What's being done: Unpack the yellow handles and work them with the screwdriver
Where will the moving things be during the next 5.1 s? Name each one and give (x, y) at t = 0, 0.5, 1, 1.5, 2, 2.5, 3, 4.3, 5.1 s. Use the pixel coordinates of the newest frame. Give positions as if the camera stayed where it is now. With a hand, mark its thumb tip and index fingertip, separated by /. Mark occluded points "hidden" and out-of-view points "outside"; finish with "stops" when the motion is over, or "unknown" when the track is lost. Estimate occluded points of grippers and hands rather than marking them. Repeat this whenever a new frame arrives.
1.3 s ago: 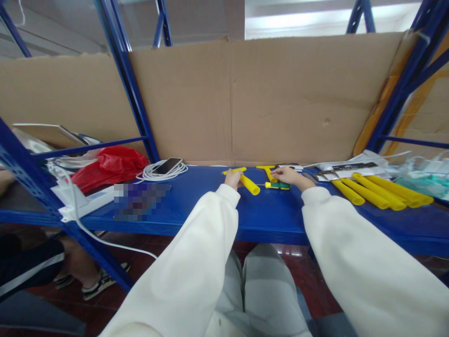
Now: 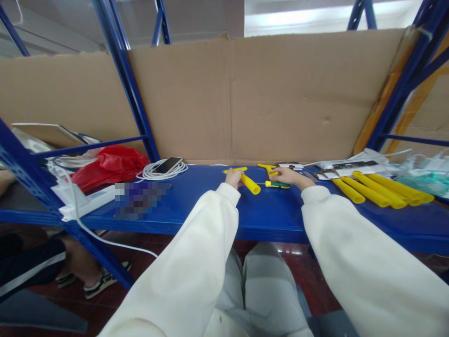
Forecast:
left hand: (246, 170)/(239, 166) (246, 170)/(240, 167) (245, 170)/(235, 166) (244, 169)/(242, 168) (250, 174)/(255, 177) (245, 173)/(251, 176) (246, 173)/(252, 175) stops
right hand: (270, 178)/(267, 174) (272, 178)/(270, 172) (274, 174)/(272, 170) (282, 165)/(277, 167) (274, 188)/(273, 185) (277, 182)/(274, 179) (276, 181)/(274, 178) (280, 181)/(279, 175) (280, 183)/(278, 179)

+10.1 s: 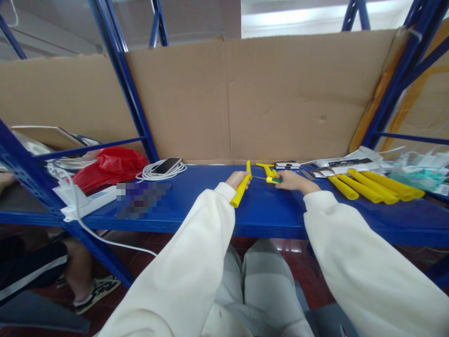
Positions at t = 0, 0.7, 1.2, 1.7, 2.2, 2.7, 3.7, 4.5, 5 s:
left hand: (247, 173)/(252, 176) (246, 173)/(252, 175) (245, 172)/(252, 174) (247, 172)/(253, 175) (247, 172)/(252, 175) (248, 171)/(252, 174) (248, 171)/(252, 174) (246, 172)/(253, 174) (255, 172)/(261, 175)
right hand: (277, 186)/(275, 183) (276, 184)/(274, 182) (273, 184)/(273, 183) (275, 186)/(274, 182) (277, 186)/(274, 182) (277, 184)/(274, 181) (276, 184)/(274, 180) (272, 186)/(270, 184) (261, 179)/(264, 180)

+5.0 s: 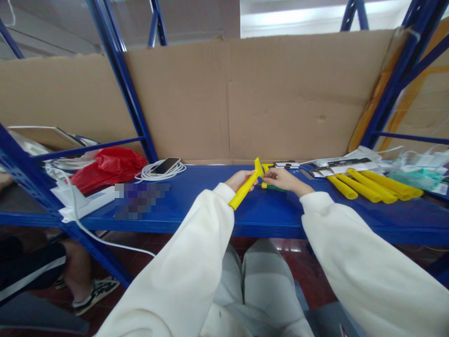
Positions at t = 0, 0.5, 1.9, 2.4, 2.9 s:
right hand: (261, 179)/(264, 180) (260, 178)/(265, 177) (303, 175)/(302, 174) (301, 172)/(300, 173) unknown

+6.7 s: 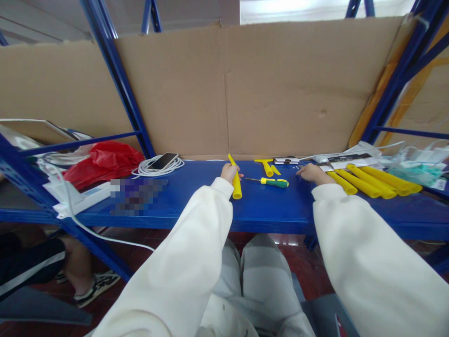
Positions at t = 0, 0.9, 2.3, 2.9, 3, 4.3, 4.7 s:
green and yellow screwdriver: (269, 182) (269, 182) (269, 184) (271, 169) stops
left hand: (239, 170)/(238, 165) (242, 170)/(241, 165) (242, 172)/(237, 163) (247, 174)/(244, 165) (248, 174)/(245, 164) stops
right hand: (299, 173)/(294, 175) (299, 172)/(292, 166) (265, 188)/(271, 188) (270, 172)/(269, 169) (270, 173)/(268, 169) (277, 171)/(274, 166) (275, 173)/(273, 171)

